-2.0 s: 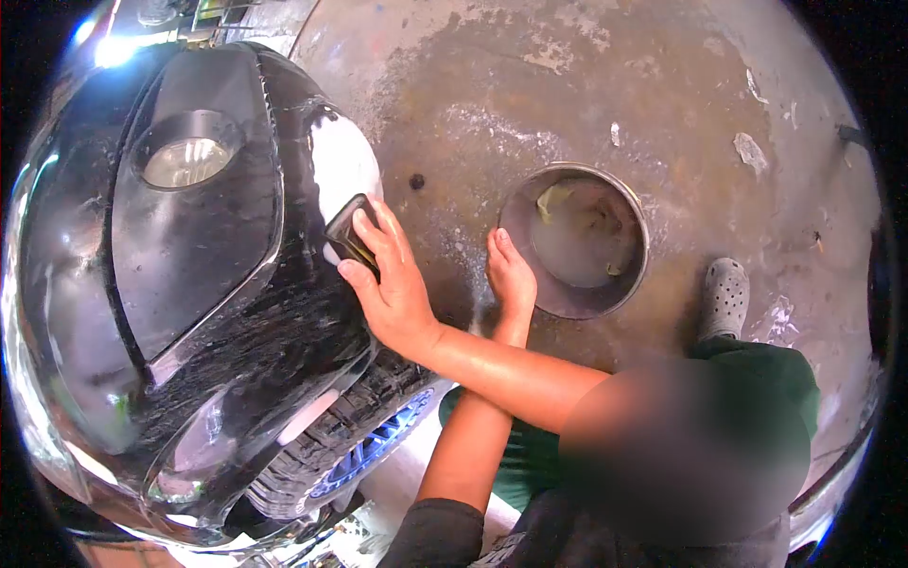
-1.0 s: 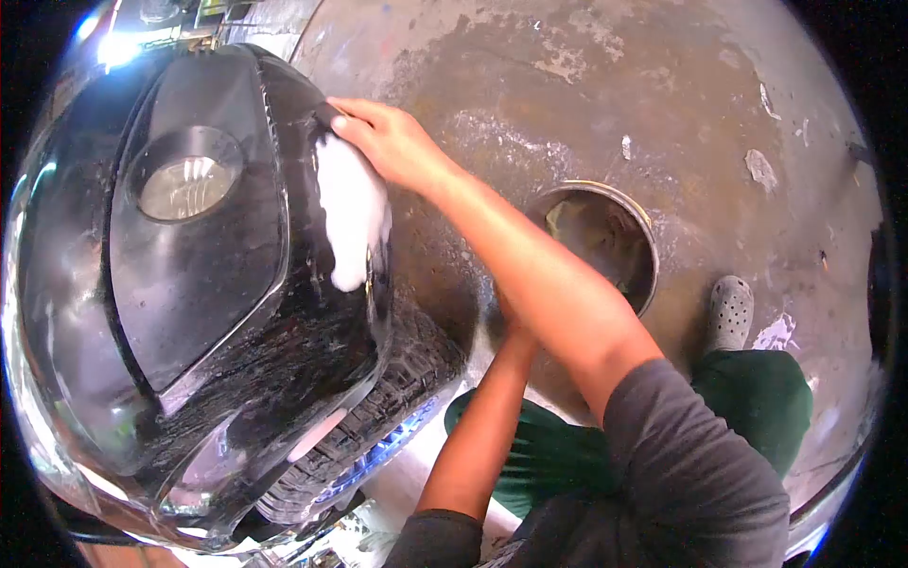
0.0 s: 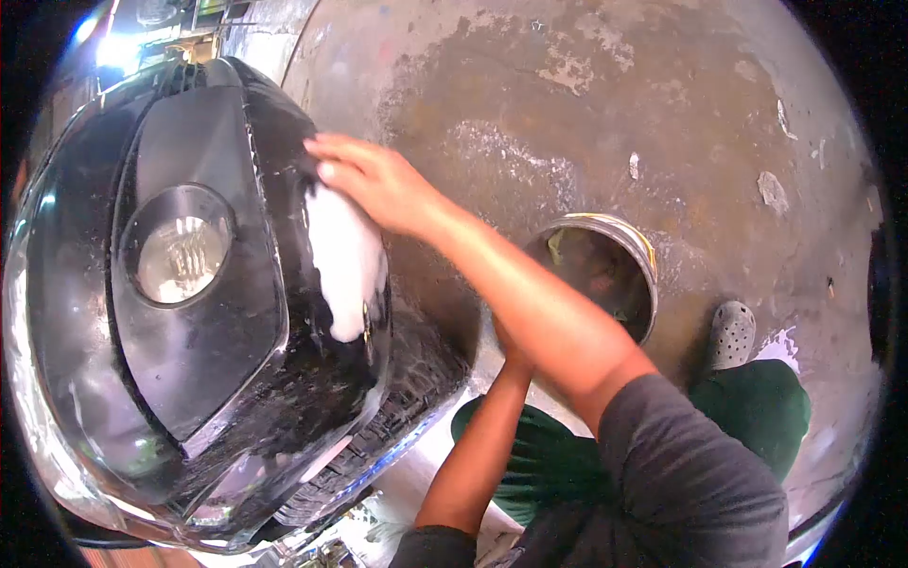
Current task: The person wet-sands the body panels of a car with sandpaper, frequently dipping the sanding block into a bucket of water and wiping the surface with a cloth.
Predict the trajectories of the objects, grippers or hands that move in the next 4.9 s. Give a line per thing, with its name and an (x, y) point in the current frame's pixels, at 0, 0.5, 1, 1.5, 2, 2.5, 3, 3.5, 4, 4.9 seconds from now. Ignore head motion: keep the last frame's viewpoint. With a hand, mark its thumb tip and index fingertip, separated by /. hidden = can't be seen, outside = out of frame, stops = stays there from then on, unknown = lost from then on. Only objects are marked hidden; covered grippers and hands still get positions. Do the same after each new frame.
black sanding block wrapped in sandpaper: (311, 163) (315, 154) (370, 211) (388, 205) (395, 237) (378, 207) (391, 174) (369, 267) (354, 358) (336, 300)
left hand: (531, 322)/(541, 306) (518, 308)/(529, 297) (516, 278)/(501, 275) (517, 280)/(501, 277) (509, 278)/(498, 276) (509, 280)/(500, 277) (511, 277)/(504, 266) (507, 284)/(506, 274) (509, 285)/(500, 275) (532, 293)/(524, 280)
right hand: (321, 172)/(309, 145) (321, 167)/(307, 141) (381, 223)/(375, 192) (376, 197)/(370, 179) (383, 241)/(385, 208) (380, 242)/(389, 207) (391, 184)/(401, 157) (557, 279)/(561, 268) (366, 381)/(346, 361) (354, 321)/(321, 301)

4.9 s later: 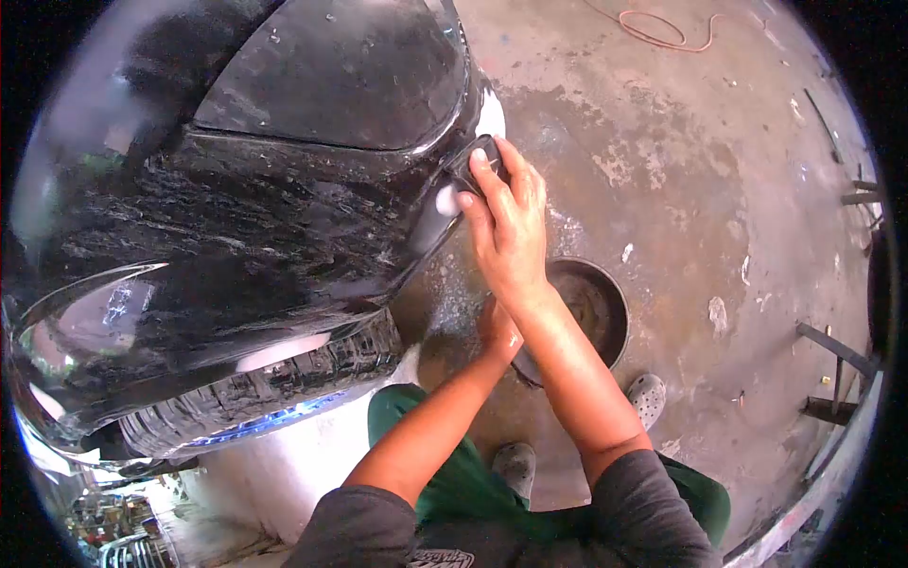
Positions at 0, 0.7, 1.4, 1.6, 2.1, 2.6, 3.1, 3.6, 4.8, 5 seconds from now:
black sanding block wrapped in sandpaper: (478, 166) (472, 177) (454, 219) (468, 190) (474, 181) (461, 206) (487, 149) (494, 142) (467, 193) (457, 220)
left hand: (532, 298)/(521, 289) (517, 294)/(508, 285) (530, 295)/(514, 284) (528, 298)/(518, 276) (523, 298)/(513, 288) (520, 294)/(512, 288) (519, 293)/(511, 285) (518, 290)/(509, 289) (514, 291)/(503, 282) (520, 284)/(501, 277)
right hand: (460, 200)/(475, 155) (448, 200)/(474, 163) (434, 258)/(443, 219) (445, 223)/(460, 184) (451, 205)/(473, 169) (443, 230)/(455, 195) (477, 174)/(487, 142) (479, 173)/(488, 142) (452, 217)/(475, 185) (433, 246)/(455, 218)

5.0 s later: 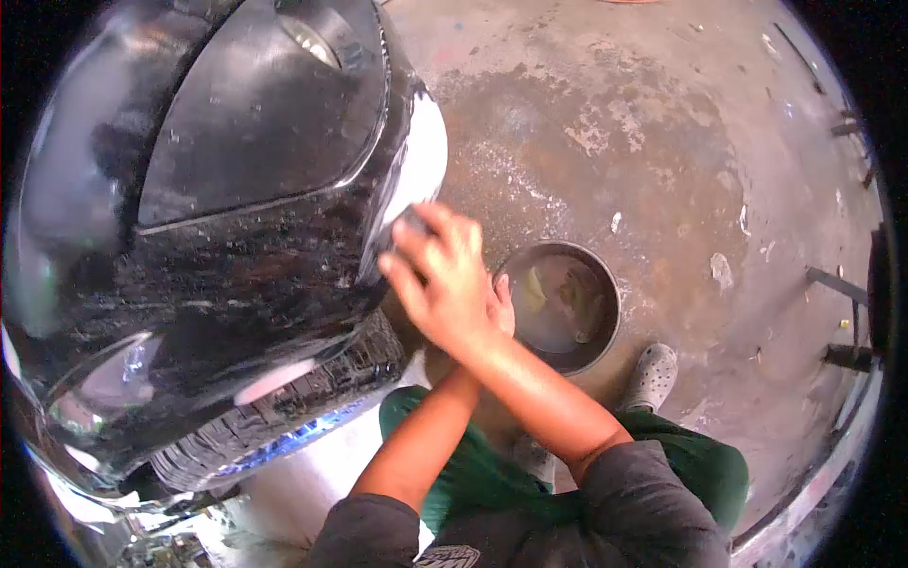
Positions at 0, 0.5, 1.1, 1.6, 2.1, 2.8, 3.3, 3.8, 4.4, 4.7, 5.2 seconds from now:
black sanding block wrapped in sandpaper: (404, 234) (432, 176) (447, 122) (441, 153) (434, 190) (441, 166) (445, 121) (446, 137) (429, 124) (431, 123) (444, 121)
left hand: (504, 275)/(486, 270) (504, 289)/(498, 284) (502, 275)/(493, 276) (502, 276)/(490, 275) (504, 275)/(496, 274) (505, 273)/(498, 274) (504, 274)/(497, 276) (506, 275)/(499, 272) stops
right hand: (387, 264)/(401, 233) (418, 176)/(434, 159) (434, 95)/(448, 94) (531, 313)/(538, 305) (411, 135)/(438, 124) (422, 110)/(444, 111) (424, 73)/(443, 81) (421, 89)/(439, 89) (412, 75)/(428, 74) (413, 72)/(431, 75) (425, 72)/(443, 78)

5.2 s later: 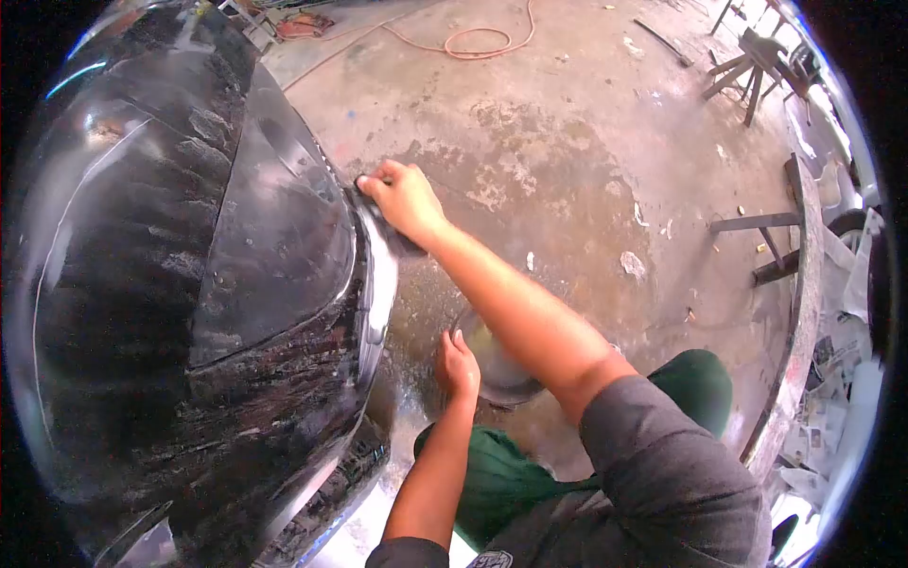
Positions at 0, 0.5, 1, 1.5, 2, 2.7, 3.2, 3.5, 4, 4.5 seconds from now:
black sanding block wrapped in sandpaper: (386, 223) (377, 248) (383, 245) (382, 231) (543, 240) (531, 213) (569, 210) (575, 219) (568, 231) (557, 241)
left hand: (458, 335)/(447, 333) (457, 337)/(449, 333) (456, 333)/(449, 328) (458, 331)/(441, 322) (518, 355)/(515, 360) (408, 345)/(400, 281) (414, 223)/(367, 179) (424, 267)/(398, 209) (420, 319)/(401, 255) (404, 403)/(381, 344)
right hand: (365, 183)/(377, 184) (370, 208)/(388, 205) (372, 204)/(390, 202) (377, 209)/(392, 201) (566, 200)/(557, 197) (566, 170)/(546, 167) (608, 177)/(583, 176) (614, 186)/(590, 185) (607, 196)/(584, 195) (594, 203)/(571, 205)

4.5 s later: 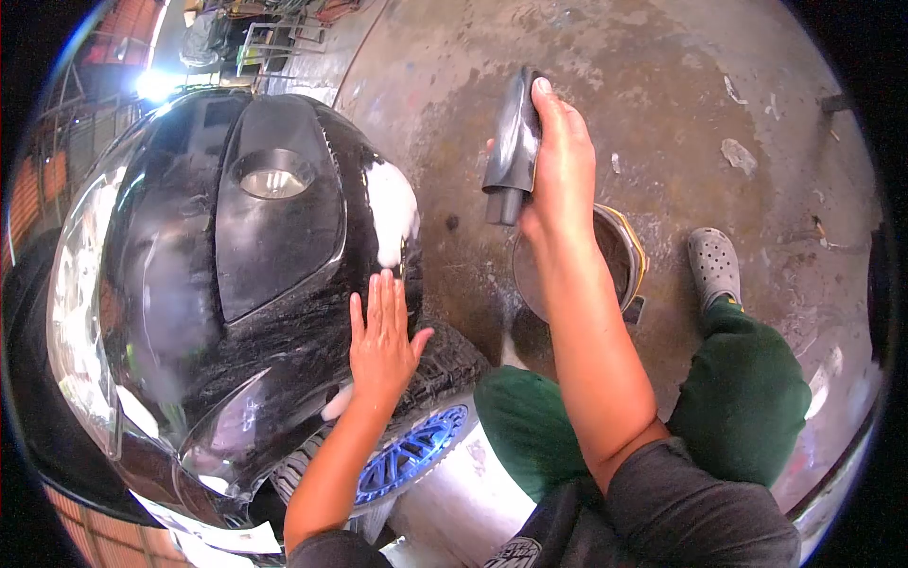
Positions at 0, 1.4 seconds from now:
black sanding block wrapped in sandpaper: (515, 146) (398, 270)
left hand: (430, 331)/(394, 281) (357, 328)/(357, 279)
right hand: (541, 85)/(529, 97) (406, 288)/(393, 257)

